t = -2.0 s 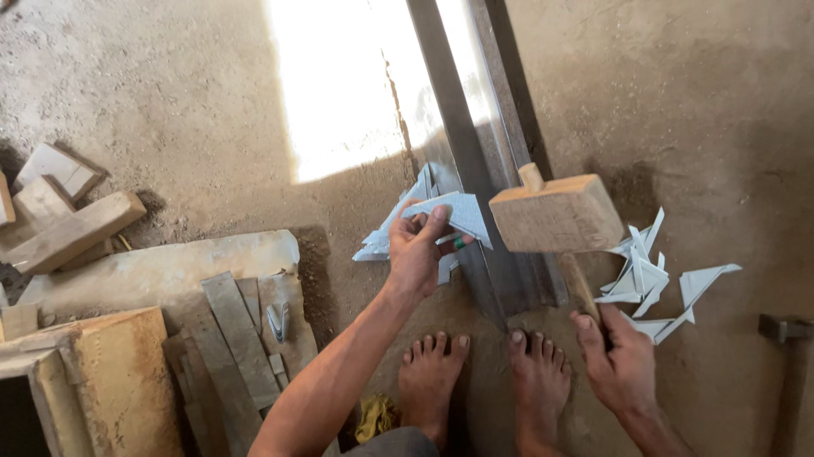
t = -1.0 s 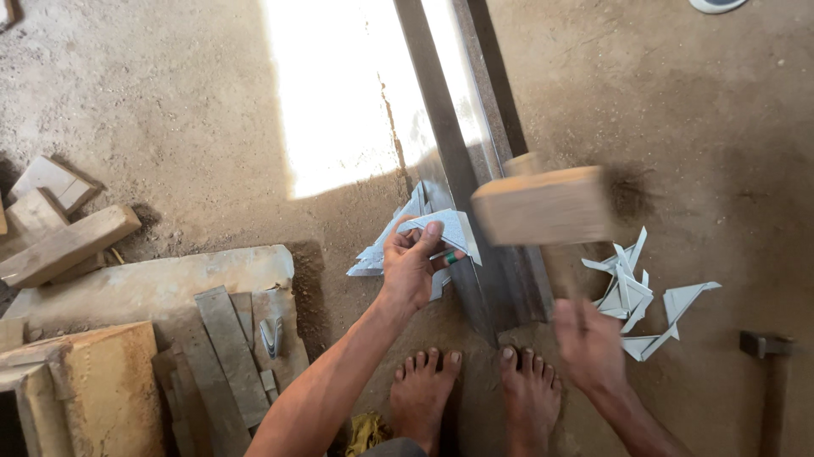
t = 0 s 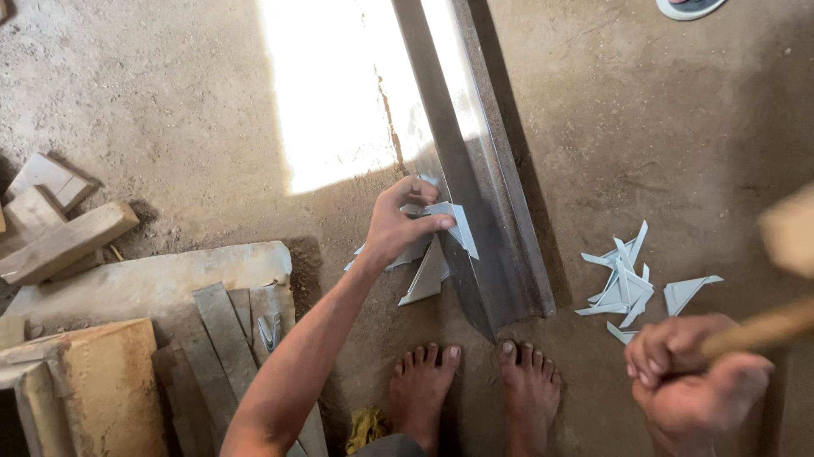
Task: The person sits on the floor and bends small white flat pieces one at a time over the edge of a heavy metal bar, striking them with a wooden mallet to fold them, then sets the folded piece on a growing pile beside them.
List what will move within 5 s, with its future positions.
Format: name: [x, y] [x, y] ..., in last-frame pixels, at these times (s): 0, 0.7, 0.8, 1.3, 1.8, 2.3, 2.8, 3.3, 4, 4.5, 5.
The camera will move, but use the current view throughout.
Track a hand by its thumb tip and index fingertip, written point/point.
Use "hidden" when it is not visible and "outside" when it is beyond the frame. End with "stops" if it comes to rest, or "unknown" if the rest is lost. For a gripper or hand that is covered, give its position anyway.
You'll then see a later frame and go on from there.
wooden mallet: [795, 241] [705, 163] [673, 181] [616, 197] [639, 190] [580, 210] [604, 220] [656, 214] [526, 239] [545, 224] [609, 202]
white triangular sheet piece: [453, 222] [467, 197] [463, 200] [441, 211] [534, 206] [527, 211] [527, 212] [557, 224] [632, 285] stops
white triangular sheet piece: hidden hidden hidden hidden hidden hidden hidden hidden [412, 209] [448, 248] [448, 248]
left hand: [449, 222]/[431, 203] [469, 204]/[450, 188] [467, 206]/[448, 190] [452, 217]/[428, 200] [512, 244]/[524, 223] [502, 245]/[508, 225] [502, 245]/[510, 225] [527, 269]/[541, 257] [420, 249]/[418, 233] [449, 248]/[447, 229] [447, 247]/[448, 230]
right hand: [746, 359]/[662, 352] [616, 266]/[581, 285] [607, 270]/[571, 291] [580, 290]/[556, 313] [633, 291]/[623, 273] [602, 294]/[604, 281] [594, 294]/[608, 276] [625, 296]/[620, 282] [549, 329]/[552, 319] [571, 327]/[561, 320] [594, 312]/[586, 323]

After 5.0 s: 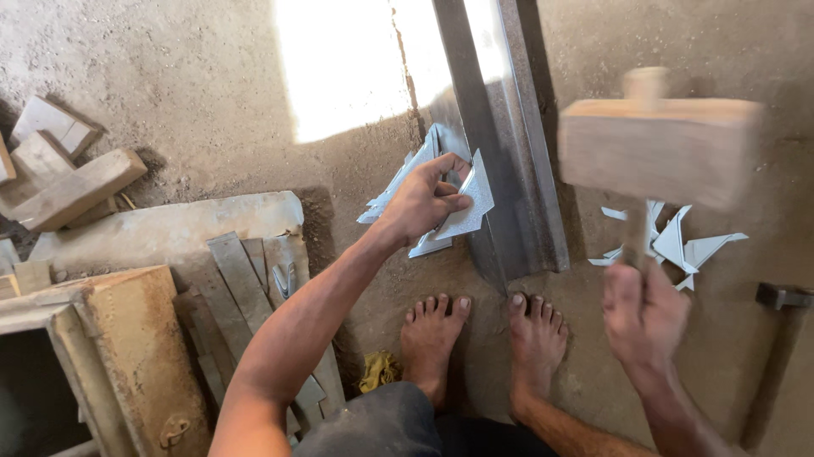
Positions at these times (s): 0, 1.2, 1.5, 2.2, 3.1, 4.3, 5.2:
wooden mallet: [656, 152] [793, 170] [669, 159] [699, 166] [599, 187] [588, 214] [583, 192]
white triangular sheet piece: [471, 201] [476, 191] [472, 195] [525, 181] [520, 179] [455, 186] [455, 186]
left hand: [470, 200]/[471, 180] [473, 198]/[455, 186] [468, 195]/[450, 196] [522, 160]/[509, 146] [516, 167]/[496, 147] [437, 182]/[433, 177] [438, 178]/[434, 178]
right hand: [626, 271]/[613, 282] [687, 289]/[632, 284] [605, 259]/[574, 277] [647, 286]/[654, 261] [593, 297]/[598, 281] [611, 287]/[631, 278] [583, 298]/[579, 307]

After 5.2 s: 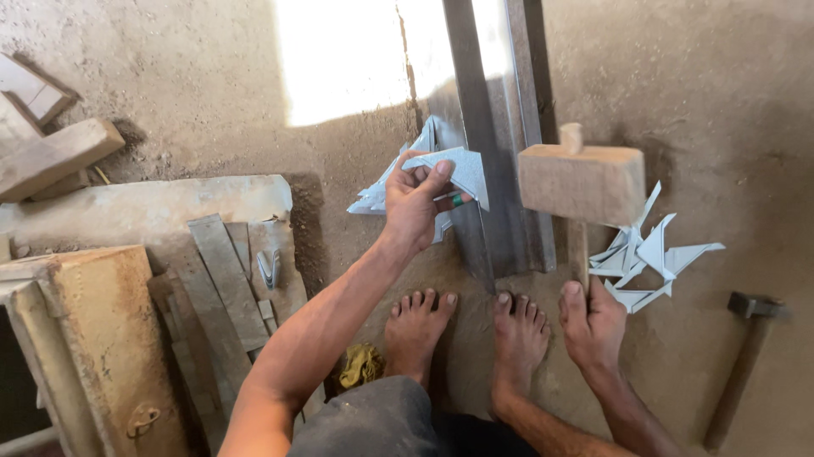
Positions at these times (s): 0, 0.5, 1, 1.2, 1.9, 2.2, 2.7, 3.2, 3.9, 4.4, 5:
wooden mallet: [581, 184] [592, 154] [776, 213] [622, 146] [787, 173] [713, 170] [613, 155] [708, 200] [611, 160] [709, 213] [537, 194]
white triangular sheet piece: [462, 171] [460, 170] [462, 169] [462, 168] [466, 165] [464, 165] [542, 165] [530, 173] [529, 174] [589, 194] [621, 225]
left hand: [446, 162]/[441, 163] [444, 162]/[439, 162] [446, 160]/[442, 159] [448, 162]/[442, 158] [468, 167]/[449, 148] [468, 167]/[447, 147] [522, 189]/[534, 165] [507, 212]/[512, 190] [501, 217]/[506, 194] [529, 237]/[570, 219] [399, 180]/[401, 167]
right hand: [577, 284]/[572, 294] [577, 273]/[567, 284] [625, 293]/[588, 287] [591, 253]/[567, 279] [636, 272]/[581, 281] [606, 263]/[557, 281] [612, 258]/[592, 258] [620, 280]/[612, 265] [606, 268]/[605, 262] [634, 302]/[621, 290] [550, 301]/[544, 292]

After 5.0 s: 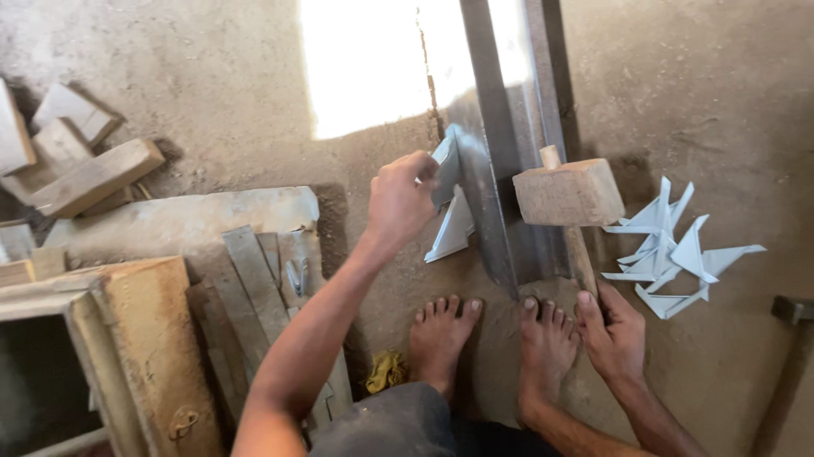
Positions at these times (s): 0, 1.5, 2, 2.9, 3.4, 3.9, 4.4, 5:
wooden mallet: [567, 193] [605, 173] [787, 245] [663, 193] [645, 174] [741, 175] [686, 176] [607, 191]
white triangular sheet piece: [443, 163] [487, 200] [490, 195] [495, 189] [499, 199] [545, 168] stops
left hand: [433, 183]/[436, 171] [481, 194]/[486, 176] [484, 194]/[485, 177] [490, 195]/[476, 192] [522, 243]/[494, 222] [534, 153]/[517, 138] [524, 153]/[515, 144] [525, 149]/[528, 146]
right hand: [584, 296]/[577, 288] [597, 284]/[593, 290] [658, 300]/[623, 297] [599, 274]/[582, 285] [613, 273]/[596, 287] [653, 282]/[651, 260] [636, 286]/[631, 266] [616, 281]/[635, 257]

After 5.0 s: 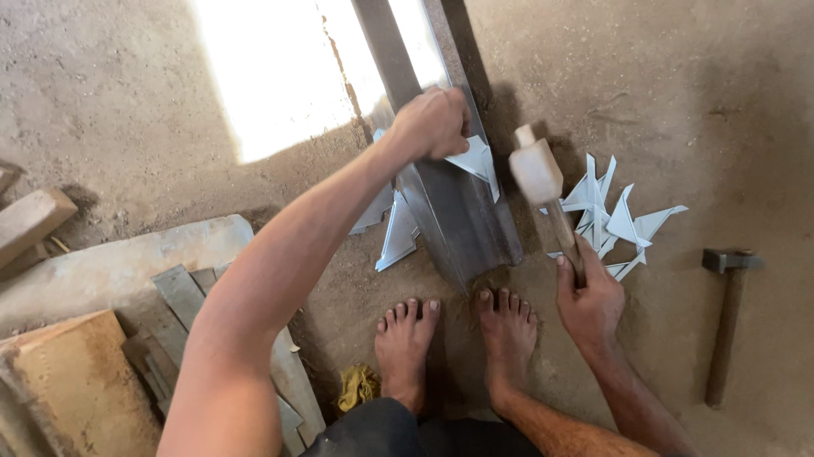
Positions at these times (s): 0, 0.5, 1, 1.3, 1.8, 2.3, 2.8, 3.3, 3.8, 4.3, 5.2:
wooden mallet: [535, 171] [525, 187] [555, 180] [537, 169] [537, 170] [555, 134] [681, 181] [751, 297] [488, 170] [592, 152] [535, 165]
white triangular sheet piece: [476, 160] [476, 283] [407, 179] [407, 178] [407, 179] [404, 177] [409, 175] [414, 174] [405, 169] [407, 161] [477, 176]
left hand: [453, 140]/[457, 137] [471, 280]/[468, 265] [388, 176]/[398, 176] [389, 171]/[399, 172] [388, 171]/[389, 170] [388, 169]/[393, 172] [390, 167]/[397, 169] [411, 176]/[387, 155] [412, 175]/[391, 160] [426, 176]/[399, 161] [453, 218]/[461, 187]
right hand: [559, 257]/[573, 231] [501, 287]/[493, 278] [562, 273]/[568, 270] [546, 280]/[541, 278] [549, 264]/[545, 274] [542, 246]/[531, 263] [584, 263]/[560, 262] [736, 321]/[648, 291] [534, 247]/[519, 275] [558, 249]/[539, 261] [548, 265]/[551, 266]

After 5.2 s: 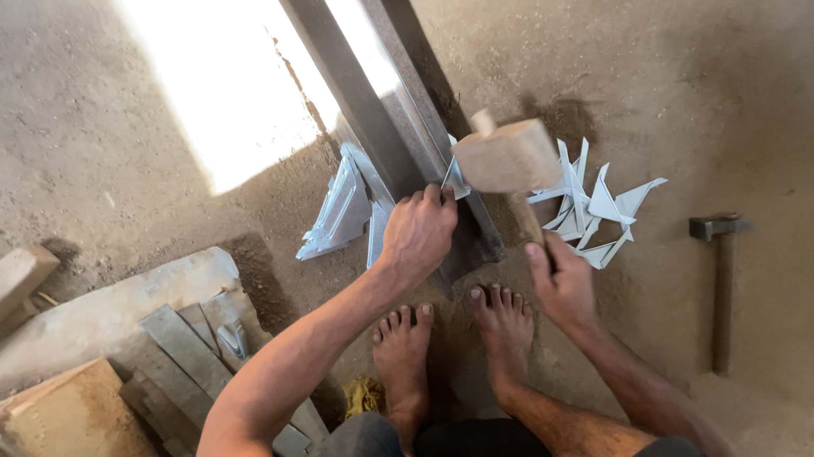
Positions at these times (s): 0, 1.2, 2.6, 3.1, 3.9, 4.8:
wooden mallet: [507, 157] [458, 188] [630, 181] [641, 207] [660, 203] [525, 168]
white triangular sheet piece: [455, 174] [569, 213] stops
white triangular sheet piece: hidden [340, 183] [386, 213] [387, 213] [392, 206] [356, 215]
left hand: [438, 218]/[442, 187] [341, 226]/[336, 203] [381, 211]/[380, 189] [384, 210]/[380, 194] [386, 210]/[378, 201] [351, 231]/[359, 209]
right hand: [536, 253]/[539, 253] [487, 273]/[490, 265] [584, 295]/[564, 285] [566, 287]/[545, 275] [557, 276]/[529, 272] [532, 260]/[523, 286]

